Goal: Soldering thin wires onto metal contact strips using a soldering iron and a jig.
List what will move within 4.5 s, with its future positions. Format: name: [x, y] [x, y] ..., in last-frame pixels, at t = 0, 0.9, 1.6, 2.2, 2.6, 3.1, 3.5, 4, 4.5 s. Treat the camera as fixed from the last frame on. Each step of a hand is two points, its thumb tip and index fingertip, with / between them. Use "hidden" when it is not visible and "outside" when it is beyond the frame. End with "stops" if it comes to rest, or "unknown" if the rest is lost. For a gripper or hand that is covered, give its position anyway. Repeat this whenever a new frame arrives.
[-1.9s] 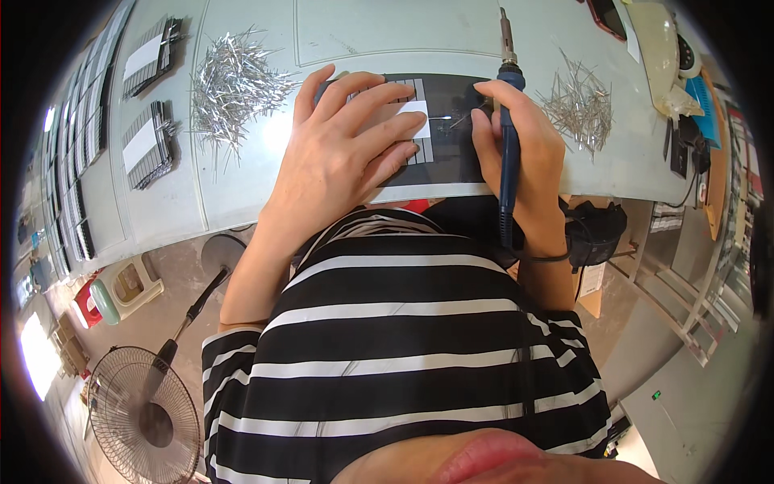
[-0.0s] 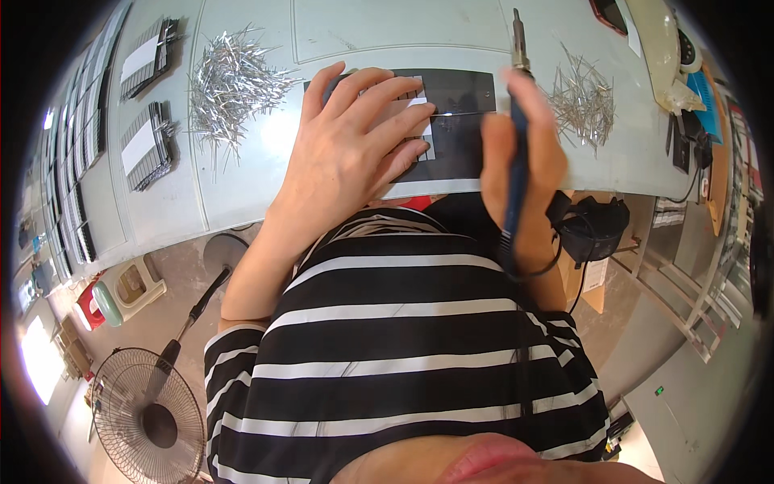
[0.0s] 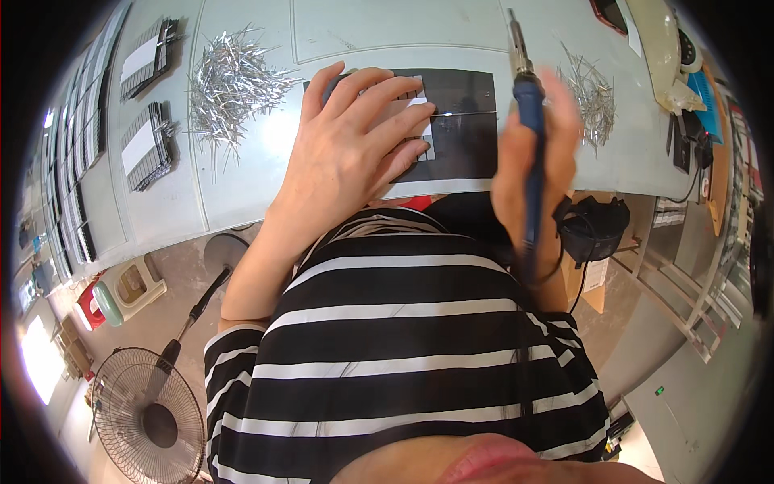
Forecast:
blue soldering iron: [530, 104] [577, 141] [564, 127] [558, 136] [563, 134] [565, 136] [601, 147] [577, 143] [564, 145]
thin silver wire: [462, 114] [462, 115] [462, 118] [463, 118] [468, 117] [475, 116] stops
right hand: [509, 121]/[542, 74] [569, 122]/[590, 139] [551, 104]/[580, 130] [545, 118]/[574, 137] [556, 114]/[583, 132] [561, 117]/[585, 130] [605, 131]/[614, 142] [579, 126]/[595, 139] [561, 126]/[582, 135]

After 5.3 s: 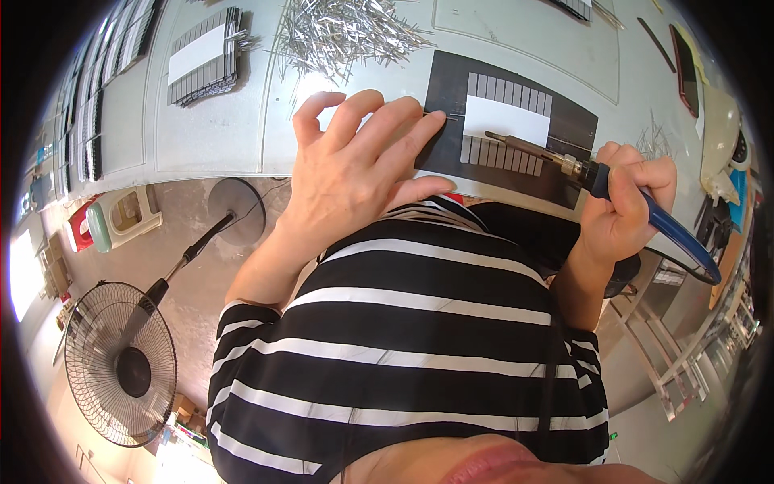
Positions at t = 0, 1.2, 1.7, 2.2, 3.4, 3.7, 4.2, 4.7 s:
blue soldering iron: [610, 186] [582, 165] [573, 160] [568, 164] [644, 191] [652, 196] [637, 200] [658, 198]
striped gray cell with white band: [505, 123] [505, 123] [505, 123] [505, 123] [495, 148] [487, 160] outside outside
thin silver wire: [572, 145] hidden hidden hidden [559, 164] [547, 176] [594, 10] hidden
left hand: [445, 183]/[430, 121] [447, 183]/[429, 120] [447, 187]/[433, 118] [448, 191]/[431, 110] [483, 207]/[524, 120] [454, 202]/[527, 133] outside [312, 7]/outside
right hand: [610, 162]/[630, 184] [572, 142]/[603, 160] [561, 137]/[591, 153] [552, 143]/[583, 160] [653, 183]/[648, 189] [663, 194]/[657, 201] [644, 199]/[648, 209] [673, 229]/[675, 190]

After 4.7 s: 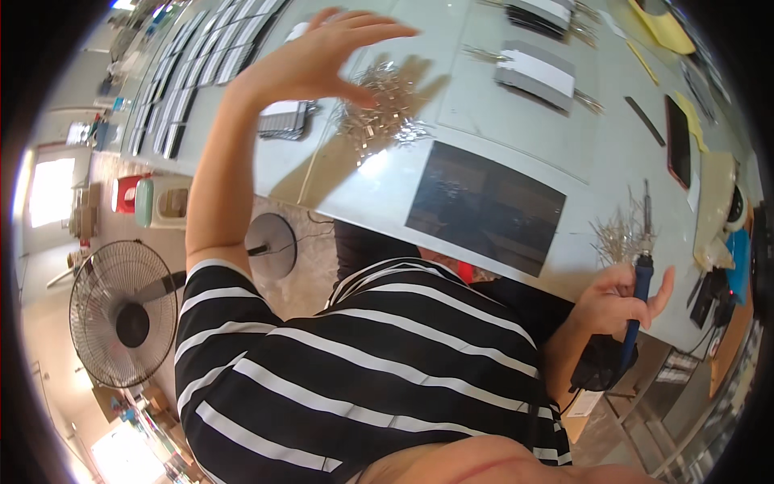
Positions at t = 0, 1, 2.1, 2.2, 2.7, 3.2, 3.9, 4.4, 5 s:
blue soldering iron: [643, 273] [619, 228] [619, 276] [618, 279] [598, 274] [596, 267] [629, 252] [568, 199] [563, 215]
striped gray cell with white band: [349, 65] [459, 186] [485, 203] stops
thin silver wire: hidden [584, 230] [538, 224] [538, 224] [538, 224] [538, 224] [538, 224] [528, 216] [526, 218]
left hand: [365, 93]/[415, 32] [425, 222]/[482, 185] [467, 248]/[494, 212] [466, 248]/[493, 212] [465, 246]/[494, 215] [466, 246]/[494, 216] [469, 240]/[495, 212] [481, 227]/[503, 219] [482, 227]/[512, 216]
right hand: [656, 300]/[663, 264] [587, 222]/[604, 209] [627, 274]/[633, 255] [626, 271]/[632, 259] [597, 257]/[610, 275] [591, 247]/[607, 269] [625, 258]/[629, 229] [530, 210]/[540, 191] [529, 219]/[543, 192]

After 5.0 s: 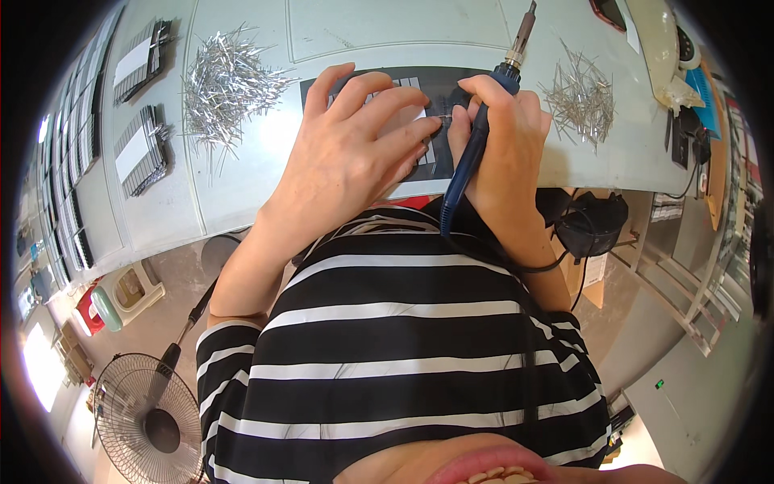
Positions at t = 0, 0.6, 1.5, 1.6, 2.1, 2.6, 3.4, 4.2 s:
blue soldering iron: [496, 97] [496, 94] [496, 98] [498, 97] [593, 146] [564, 135] stops
right hand: [457, 115]/[460, 79] [460, 112]/[460, 78] [457, 119]/[462, 83] [458, 118]/[462, 85] [601, 141]/[607, 123] [549, 108]/[579, 136] [536, 114]/[568, 135] [542, 113]/[572, 138]

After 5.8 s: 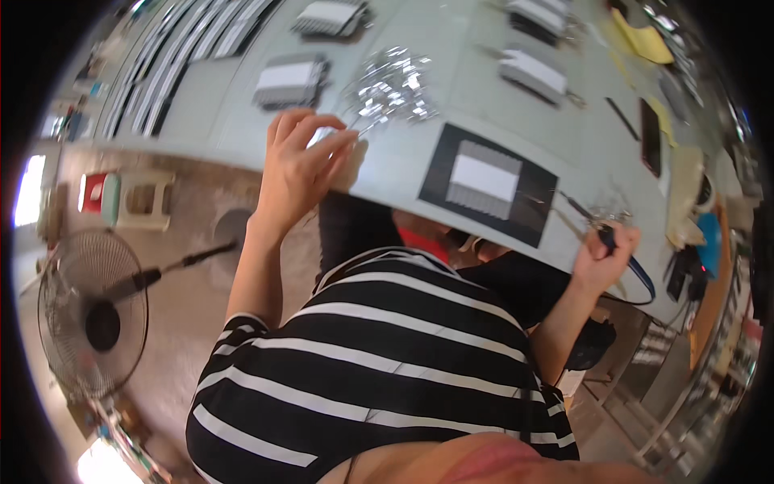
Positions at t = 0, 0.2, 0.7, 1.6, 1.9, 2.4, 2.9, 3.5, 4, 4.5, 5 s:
blue soldering iron: [608, 240] [605, 225] [606, 229] [609, 223] [595, 239] [604, 226] [606, 238] [553, 210] [531, 200] [524, 198] [520, 202]
thin silver wire: hidden hidden hidden hidden hidden hidden [424, 172] [432, 180] stops
left hand: [343, 151]/[354, 133] [348, 160]/[356, 145] [414, 210]/[412, 169] [388, 152]/[401, 138] [375, 142]/[384, 136] [375, 146]/[392, 125] [423, 227]/[417, 173] [432, 230]/[421, 180] [435, 234]/[429, 179] [435, 233]/[429, 178] unknown
right hand: [618, 227]/[619, 242] [614, 212]/[614, 228] [616, 214]/[615, 233] [617, 205]/[618, 225] [607, 228]/[604, 239] [613, 211]/[613, 226] [616, 224]/[615, 241] [550, 190]/[563, 209] [521, 181]/[541, 197] [511, 182]/[533, 197] [507, 184]/[527, 197]

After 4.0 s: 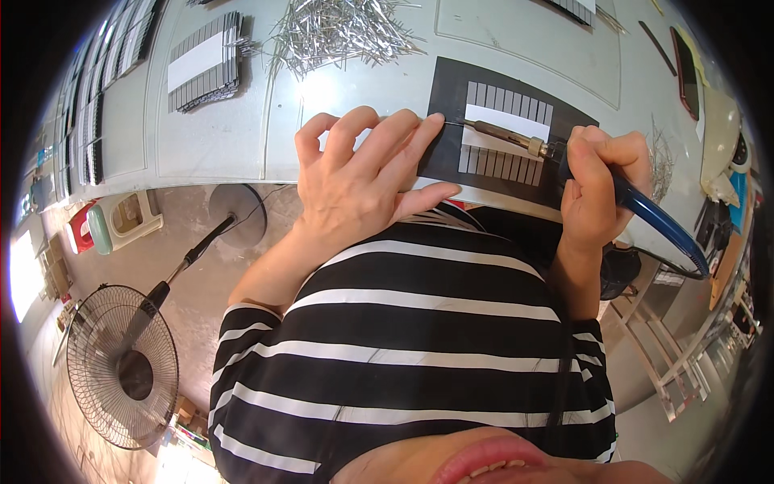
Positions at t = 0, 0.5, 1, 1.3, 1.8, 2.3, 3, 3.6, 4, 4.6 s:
blue soldering iron: [580, 166] [571, 161] [564, 162] [562, 173] [558, 183] [635, 172] [641, 189] [644, 213] [633, 213] [636, 206]
striped gray cell with white band: [505, 133] [505, 133] [505, 133] [505, 133] [505, 133] [505, 133] [486, 153] [533, 29] outside outside
thin silver wire: [570, 154] [570, 154] [570, 154] [570, 154] [570, 154] [570, 154] [560, 184] [613, 72] [593, 13] hidden
thin silver wire: [444, 122] [443, 122] [444, 123] [444, 123] [428, 118] [428, 118] hidden hidden hidden hidden
right hand: [568, 138]/[594, 163] [554, 135]/[583, 159] [546, 135]/[574, 157] [542, 148]/[569, 165] [536, 155]/[568, 174] [632, 162]/[651, 175] [652, 179]/[650, 191] [661, 211]/[650, 214] [647, 208]/[642, 217] [625, 195]/[642, 195]

